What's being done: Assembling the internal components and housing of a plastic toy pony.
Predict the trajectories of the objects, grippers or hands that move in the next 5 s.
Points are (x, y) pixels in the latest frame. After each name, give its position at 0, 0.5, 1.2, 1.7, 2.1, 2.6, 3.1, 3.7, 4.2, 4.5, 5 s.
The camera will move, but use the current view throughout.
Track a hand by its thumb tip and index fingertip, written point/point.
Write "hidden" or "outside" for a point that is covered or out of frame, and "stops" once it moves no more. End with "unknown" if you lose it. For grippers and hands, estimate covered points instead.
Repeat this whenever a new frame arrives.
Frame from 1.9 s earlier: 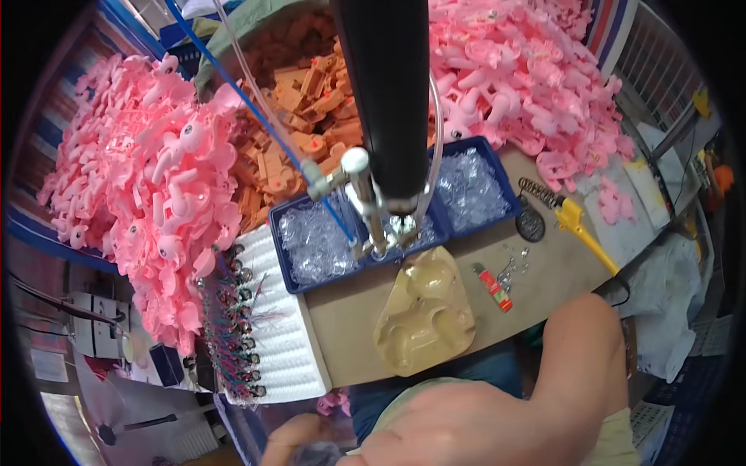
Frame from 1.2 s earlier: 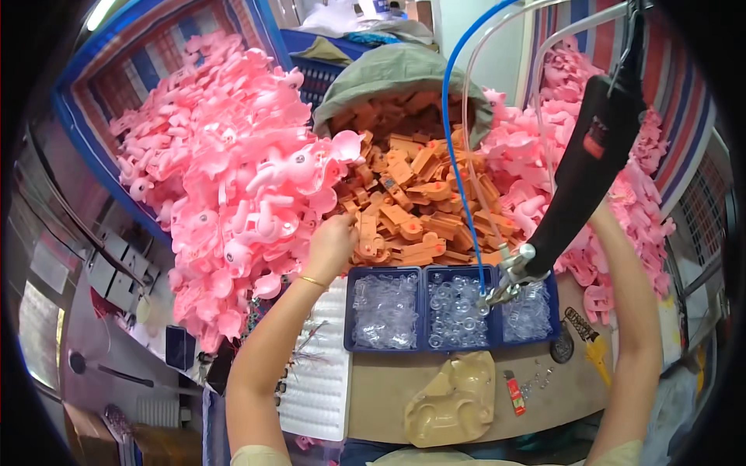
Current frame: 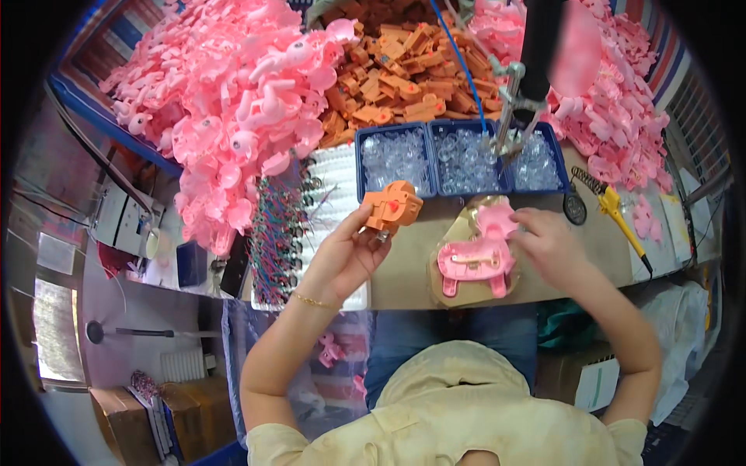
pink pony half shell: (480, 252) (471, 233) stops
orange gearbox module: (393, 207) (438, 262) (471, 250) (484, 257) (472, 255) (480, 240) (483, 234) (494, 268) (473, 244) stops
wire harness with small speaker: hidden hidden hidden hidden hidden hidden hidden hidden hidden (284, 200) (372, 254)
left hand: (360, 207)/(378, 203) (422, 277)/(440, 270) (462, 276)/(483, 269) (477, 282)/(497, 281) (476, 289)/(466, 261) (476, 271)/(472, 241) (470, 274)/(474, 233) (489, 302)/(490, 262) (301, 209)/(283, 197) (278, 194)/(278, 194) (355, 252)/(362, 250)
right hand: (520, 251)/(516, 237) (479, 288)/(478, 260) (488, 267)/(489, 249) (496, 269)/(499, 261) (501, 278)/(505, 250) (510, 253)/(512, 239) (507, 238)/(496, 242) (516, 278)/(510, 251) (533, 240)/(528, 221) (529, 243)/(522, 243) (480, 308)/(473, 298)

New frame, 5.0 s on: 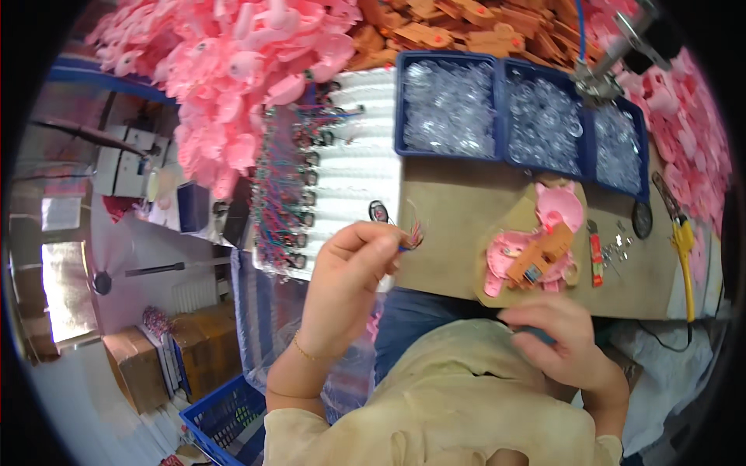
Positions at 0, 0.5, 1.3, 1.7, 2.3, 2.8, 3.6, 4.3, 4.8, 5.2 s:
wire harness with small speaker: (402, 239) (524, 296) (506, 273) (510, 294) (495, 260) (517, 277) (497, 277) (503, 288) (489, 354) (487, 323)
left hand: (379, 234)/(388, 229) (503, 300)/(511, 281) (487, 251)/(492, 242) (485, 304)/(487, 294) (469, 277)/(466, 266) (496, 293)/(487, 257) (490, 279)/(480, 262) (485, 304)/(490, 254) (469, 363)/(498, 306) (462, 331)/(476, 290)
right hand: (521, 330)/(518, 318) (526, 321)/(570, 255) (534, 283)/(539, 245) (531, 244)/(511, 224) (543, 302)/(533, 243) (547, 298)/(531, 279) (526, 348)/(524, 349) (524, 301)/(518, 269) (490, 327)/(468, 302) (523, 336)/(540, 324)

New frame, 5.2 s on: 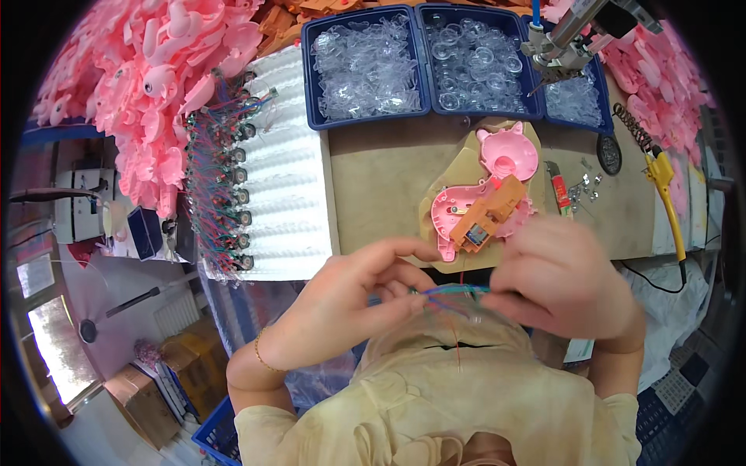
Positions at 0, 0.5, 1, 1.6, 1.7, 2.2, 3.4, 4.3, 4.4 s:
wire harness with small speaker: (445, 295) (431, 263) (458, 282) (449, 241) (435, 245) (428, 269) (439, 208) (456, 235) (457, 234)
yellow soldering gun: (660, 172) (660, 172) (660, 172) (660, 172) (660, 172) (660, 172) (665, 173) (652, 235) (647, 238)
left hand: (418, 308)/(428, 259) (408, 283)/(404, 209) (425, 294)/(424, 262) (428, 253)/(428, 237) (416, 245)/(409, 234) (412, 305)/(394, 296) (444, 229)/(444, 215) (470, 256)/(470, 247) (471, 255)/(471, 246)
right hand: (490, 305)/(507, 289) (528, 224)/(526, 197) (461, 248)/(449, 228) (477, 249)/(469, 232) (475, 261)/(466, 243) (451, 256)/(444, 243) (666, 193)/(678, 171) (667, 283)/(669, 236) (664, 283)/(665, 238)

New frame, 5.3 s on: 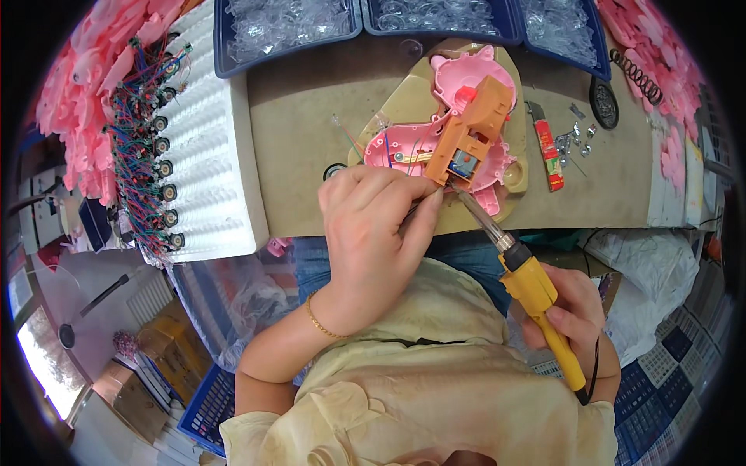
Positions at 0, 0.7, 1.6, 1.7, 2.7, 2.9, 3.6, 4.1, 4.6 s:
wire harness with small speaker: (390, 169) (391, 169) (403, 203) (403, 204) (413, 198) (421, 195) (411, 172) (493, 237) (394, 150)
yellow soldering gun: (529, 285) (524, 291) (576, 276) (571, 275) (561, 279) (567, 274) (622, 230) (577, 132) (611, 234)
left hand: (429, 199)/(424, 197) (431, 199)/(426, 197) (428, 195)/(427, 186) (430, 189)/(426, 184) (430, 190)/(427, 189) (428, 195)/(423, 185) (447, 219)/(454, 200) (473, 260)/(485, 248) (431, 201)/(435, 186)
right hand: (519, 333)/(531, 289) (514, 329)/(523, 281) (562, 323)/(610, 281) (558, 325)/(609, 289) (540, 337)/(581, 290) (551, 335)/(601, 283) (603, 313)/(621, 240) (519, 204)/(545, 175) (601, 297)/(640, 241)

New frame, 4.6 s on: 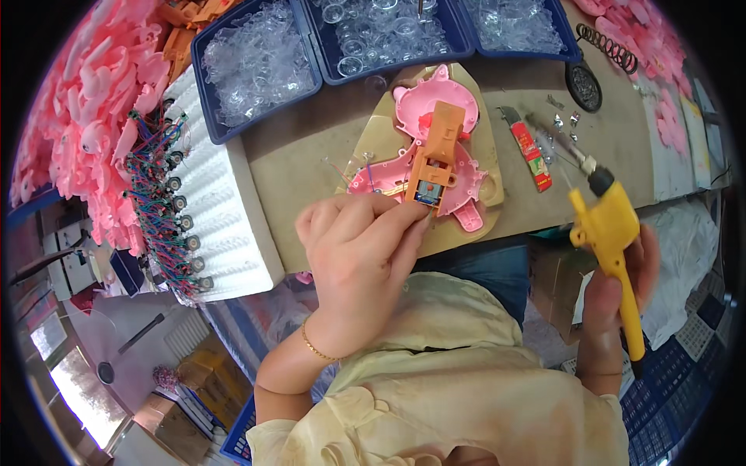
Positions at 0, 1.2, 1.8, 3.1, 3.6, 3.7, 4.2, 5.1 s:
orange gearbox module: (436, 160) (436, 160) (441, 146) (399, 157) (401, 153) (400, 154) (394, 155) (399, 170)
wire harness with small speaker: (373, 186) (371, 184) hidden (387, 229) (393, 227) (392, 227) (388, 228) (359, 203)
yellow soldering gun: (606, 224) (541, 287) (630, 230) (548, 261) (534, 268) (542, 266) (545, 262) (658, 95)
left hand: (415, 226)/(414, 213) (416, 226)/(414, 215) (418, 197)/(425, 178) (421, 210)/(415, 204) (422, 207)/(416, 201) (422, 206)/(415, 202) (420, 204)/(414, 202) (302, 159)/(297, 146)
right hand: (598, 292)/(637, 225) (538, 354)/(576, 298) (626, 283)/(648, 235) (548, 323)/(568, 248) (550, 307)/(523, 250) (550, 306)/(526, 251) (546, 303)/(533, 249) (660, 117)/(665, 98)

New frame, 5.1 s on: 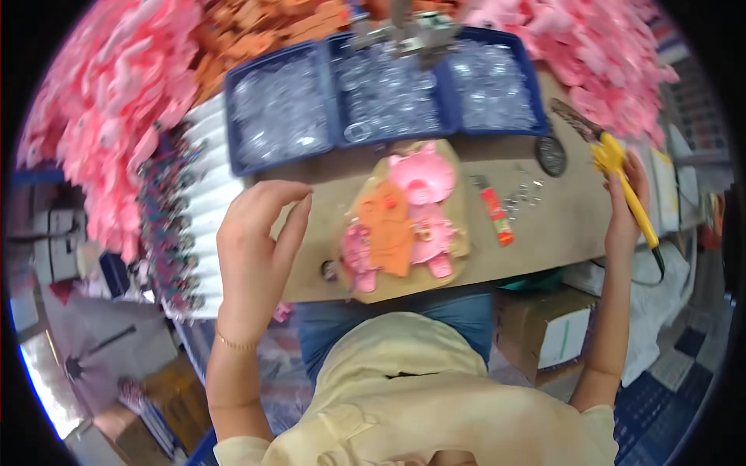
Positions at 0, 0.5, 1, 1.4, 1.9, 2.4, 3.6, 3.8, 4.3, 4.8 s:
pink pony half shell: (417, 221) (417, 221) (417, 221) (417, 221) (417, 221) (417, 221) (417, 221) (417, 221) (411, 217) (413, 239)
orange gearbox module: (386, 227) (388, 241) (399, 170) (420, 248) (411, 262) (400, 276) (400, 276) (400, 276) (403, 256) (405, 303)
wire harness with small speaker: (352, 250) (347, 255) (315, 184) (364, 246) (346, 236) (351, 237) (350, 251) (349, 238) (385, 237) (378, 268)
left hand: (310, 210)/(308, 198) (348, 268)/(337, 259) (298, 197)/(301, 173) (355, 269)/(356, 247) (353, 263)/(348, 248) (352, 271)/(349, 250) (355, 283)/(352, 251) (353, 280)/(350, 248) (374, 237)/(374, 235) (380, 248)/(375, 237)
right hand: (615, 175)/(623, 156) (397, 225)/(387, 215) (451, 157)/(456, 145) (437, 247)/(430, 224) (377, 256)/(368, 245) (377, 251)/(381, 247) (366, 245)/(357, 226) (365, 242)/(359, 221) (436, 232)/(440, 220) (442, 312)/(448, 300)

